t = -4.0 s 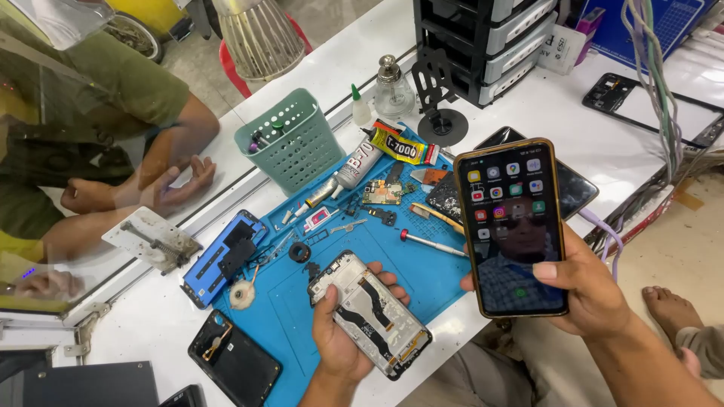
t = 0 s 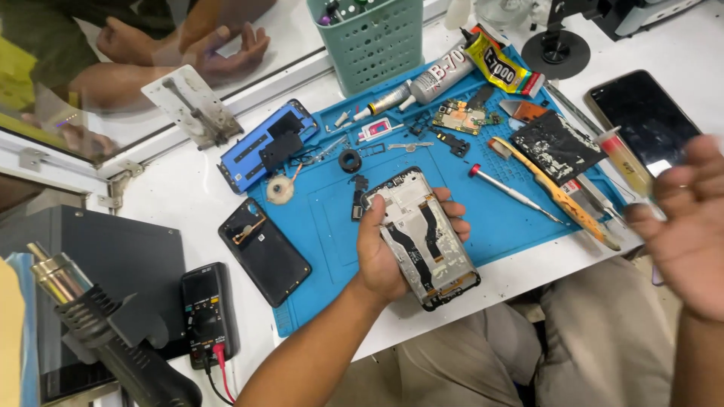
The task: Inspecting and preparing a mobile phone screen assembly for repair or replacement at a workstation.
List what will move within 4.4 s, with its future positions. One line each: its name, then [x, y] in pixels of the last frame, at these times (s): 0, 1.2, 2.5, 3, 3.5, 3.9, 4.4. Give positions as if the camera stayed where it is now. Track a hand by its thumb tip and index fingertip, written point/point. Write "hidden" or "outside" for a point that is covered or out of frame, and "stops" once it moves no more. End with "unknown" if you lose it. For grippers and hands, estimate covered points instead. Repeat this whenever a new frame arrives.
phone screen assembly: [421, 239] [419, 242] [401, 224] [396, 222] [403, 223] [423, 213] [433, 205]
left hand: [378, 198]/[448, 194] [382, 200]/[435, 189] [355, 188]/[422, 178] [355, 188]/[417, 176] [360, 193]/[415, 176] [398, 216]/[427, 170] [438, 232]/[429, 172]

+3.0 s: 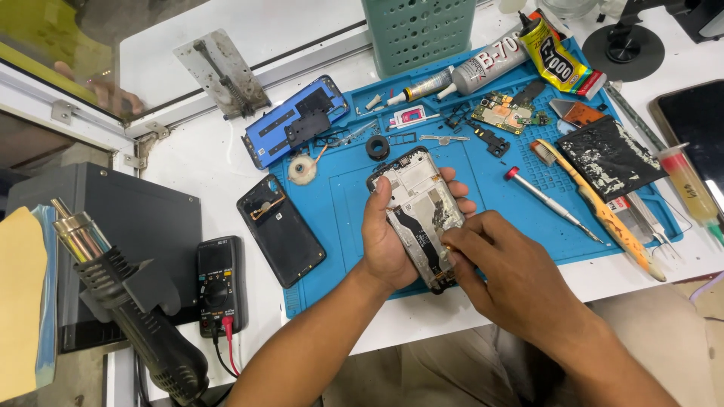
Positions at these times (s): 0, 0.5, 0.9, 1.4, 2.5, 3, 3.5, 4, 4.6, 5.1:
phone screen assembly: [421, 219] [428, 221] [452, 214] [464, 206] [463, 210] [465, 206] [467, 209] [465, 211] [461, 204] [469, 211]
left hand: [382, 178]/[451, 173] [387, 184]/[448, 173] [426, 215]/[462, 167] [466, 237]/[463, 170] [466, 249]/[462, 179] [466, 245]/[459, 172] [466, 245]/[466, 178] [464, 249]/[463, 178] [459, 238]/[465, 178] [465, 241]/[471, 189]
right hand: [455, 257]/[446, 240] [429, 298]/[454, 240] [455, 288]/[473, 241] [477, 277]/[484, 245] [481, 280]/[489, 243] [488, 275]/[493, 237] [479, 284]/[495, 238] [481, 283]/[490, 240] [474, 282]/[488, 231] [473, 290]/[491, 234]

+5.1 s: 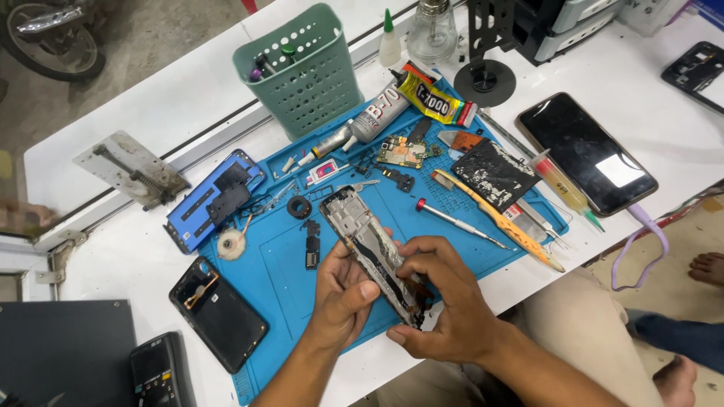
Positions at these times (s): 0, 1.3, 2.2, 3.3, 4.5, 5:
phone screen assembly: [374, 256] [375, 261] [375, 260] [384, 253] [314, 281] [325, 288]
left hand: [374, 286]/[378, 232] [363, 273]/[377, 230] [363, 274]/[375, 227] [323, 258]/[360, 222] [230, 306]/[341, 226] [262, 332]/[365, 245]
right hand: [389, 332]/[399, 271] [385, 332]/[395, 281] [388, 337]/[395, 283] [449, 263]/[382, 269] [430, 293]/[399, 244] [333, 273]/[319, 215]

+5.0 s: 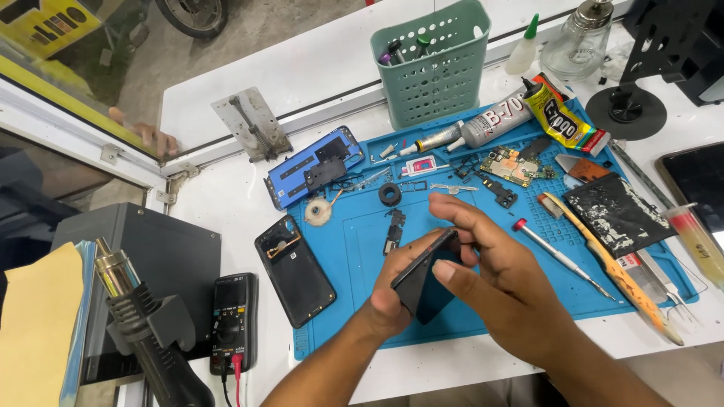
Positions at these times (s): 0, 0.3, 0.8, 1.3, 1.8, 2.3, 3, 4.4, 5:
phone screen assembly: [429, 276] [432, 276] [438, 280] [438, 281] [448, 289] [451, 292] [450, 290] [461, 288] [446, 278]
left hand: [373, 298]/[471, 247] [382, 306]/[474, 257] [393, 320]/[482, 267] [393, 330]/[479, 282] [402, 342]/[488, 289] [407, 337]/[493, 282] [412, 338]/[489, 288] [422, 320]/[479, 254] [403, 308]/[449, 234]
right hand: [444, 264]/[434, 205] [444, 268]/[429, 241] [451, 274]/[443, 260] [451, 275]/[443, 267] [464, 289]/[455, 275] [468, 293]/[455, 277] [465, 291]/[451, 277] [496, 291]/[490, 228] [689, 249]/[668, 233]

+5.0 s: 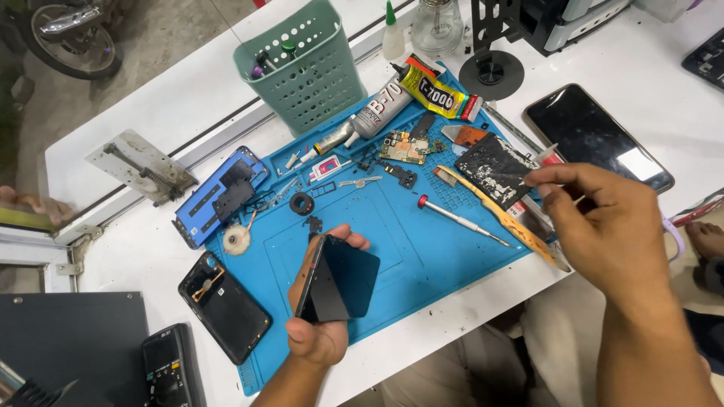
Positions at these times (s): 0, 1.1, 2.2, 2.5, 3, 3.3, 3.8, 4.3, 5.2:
phone screen assembly: [338, 279] [353, 308] [353, 300] [338, 277] [336, 269] [342, 270] [338, 274] [342, 278] [349, 288]
flat orange and metal pry tool: [465, 135] [465, 135] [465, 110] [443, 148] [406, 212] [399, 238] [399, 250] [392, 250] [387, 258]
left hand: [288, 326]/[342, 233] [317, 374]/[363, 253] [316, 353]/[356, 248] [282, 315]/[341, 232] [255, 261]/[352, 218] [263, 267]/[353, 215] [271, 279]/[348, 224] [271, 279]/[341, 209] [284, 295]/[363, 232]
right hand: [549, 189]/[531, 179] [494, 153]/[479, 155] [483, 99]/[481, 106] [461, 134]/[446, 140] [411, 217]/[401, 217] [397, 250]/[392, 238] [404, 258]/[387, 249] [397, 258]/[376, 242] [407, 264]/[378, 247]

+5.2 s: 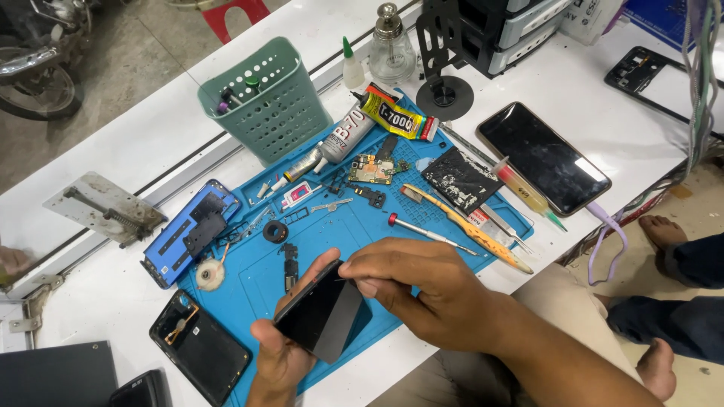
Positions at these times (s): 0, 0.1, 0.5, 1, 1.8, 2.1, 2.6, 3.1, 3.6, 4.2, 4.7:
flat orange and metal pry tool: [352, 278] [351, 277] [360, 272] hidden hidden hidden hidden hidden hidden [535, 84] [569, 66]
left hand: [256, 325]/[334, 254] [254, 324]/[332, 253] [254, 323]/[329, 254] [252, 322]/[326, 252] [251, 317]/[326, 250] [249, 316]/[325, 246] [248, 315]/[322, 245] [258, 313]/[326, 256] [256, 317]/[328, 249] [259, 313]/[332, 247] [263, 312]/[332, 247]
right hand: [370, 282]/[342, 269] [367, 282]/[342, 267] [373, 275]/[346, 261] [381, 282]/[347, 269] [373, 285]/[341, 273] [366, 285]/[337, 277] [362, 287]/[334, 278] [368, 289]/[337, 277] [382, 276]/[354, 255] [535, 65]/[579, 22] [570, 50]/outside

